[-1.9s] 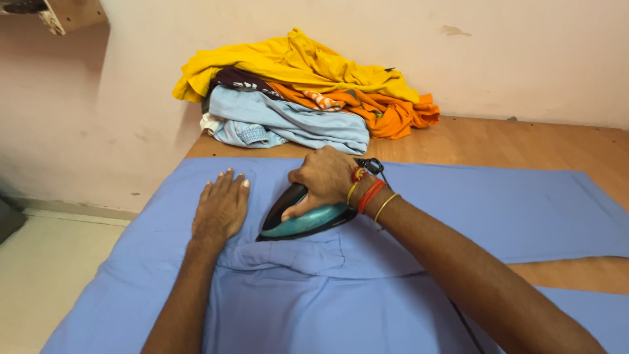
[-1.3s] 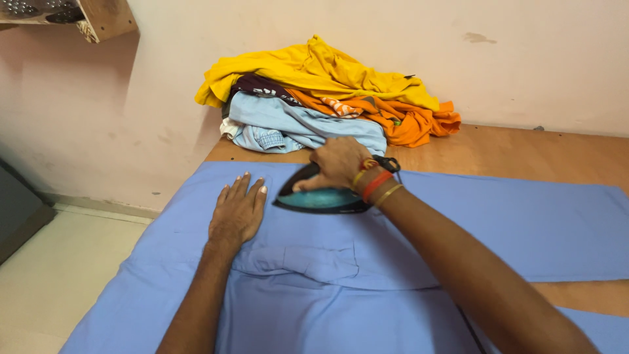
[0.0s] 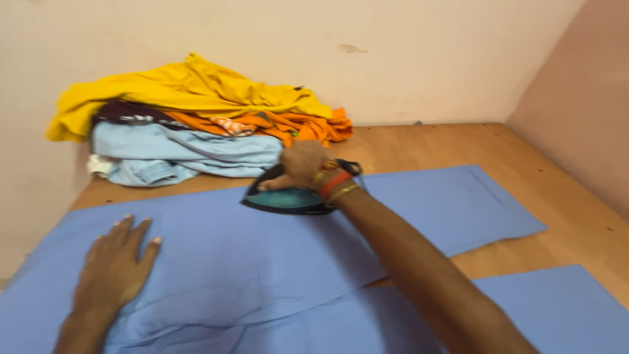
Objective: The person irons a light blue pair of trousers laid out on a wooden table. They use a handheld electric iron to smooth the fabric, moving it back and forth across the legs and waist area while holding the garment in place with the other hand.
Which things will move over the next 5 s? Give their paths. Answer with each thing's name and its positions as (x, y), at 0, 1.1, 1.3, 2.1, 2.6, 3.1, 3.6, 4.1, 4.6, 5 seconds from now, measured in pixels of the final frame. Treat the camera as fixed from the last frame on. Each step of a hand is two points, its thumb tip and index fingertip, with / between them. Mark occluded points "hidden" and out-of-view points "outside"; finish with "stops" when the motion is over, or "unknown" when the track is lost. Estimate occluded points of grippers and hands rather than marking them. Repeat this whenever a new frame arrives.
teal and black electric iron: (293, 192) (511, 218) (522, 223) (563, 162) outside outside outside (627, 204) (553, 170) (378, 242)
light blue trousers: (275, 275) (275, 275) (275, 275) (275, 275) (275, 275) (275, 275) (265, 276) (274, 288) stops
left hand: (157, 242)/(146, 218) (230, 251)/(230, 231) (314, 265)/(313, 236) (318, 260)/(319, 225) (315, 258)/(317, 223) (303, 243)/(288, 214) (241, 228)/(218, 204) (244, 234)/(238, 219) (243, 276)/(234, 252) (262, 305)/(244, 256)
right hand: (264, 191)/(298, 168) (502, 179)/(504, 165) (525, 200)/(512, 179) (579, 164)/(586, 160) outside (497, 201)/(517, 182) (450, 194)/(460, 173) (552, 190)/(589, 152) (549, 176)/(564, 164) (354, 241)/(378, 218)

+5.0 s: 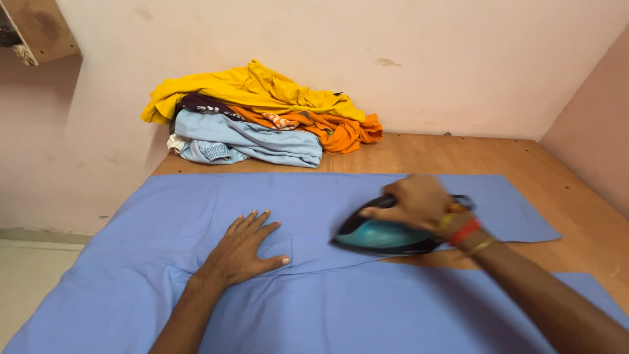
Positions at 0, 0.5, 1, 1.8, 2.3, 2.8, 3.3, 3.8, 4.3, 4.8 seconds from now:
teal and black electric iron: (391, 228) (432, 225) (360, 239) (520, 229) (361, 249) (501, 232) (426, 229) (316, 196) (283, 196) (257, 208)
left hand: (287, 263)/(275, 225) (288, 268)/(277, 225) (287, 267)/(276, 224) (285, 269)/(280, 223) (286, 265)/(280, 221) (286, 268)/(283, 223) (290, 268)/(282, 224) (210, 235)/(190, 209) (175, 242)/(166, 215) (176, 244)/(164, 214)
right hand: (366, 216)/(391, 202) (414, 210)/(436, 202) (342, 225)/(371, 216) (512, 211)/(528, 204) (348, 236)/(379, 225) (489, 211)/(509, 199) (414, 212)/(437, 205) (286, 180)/(316, 172) (251, 182)/(284, 172) (226, 201)/(256, 184)

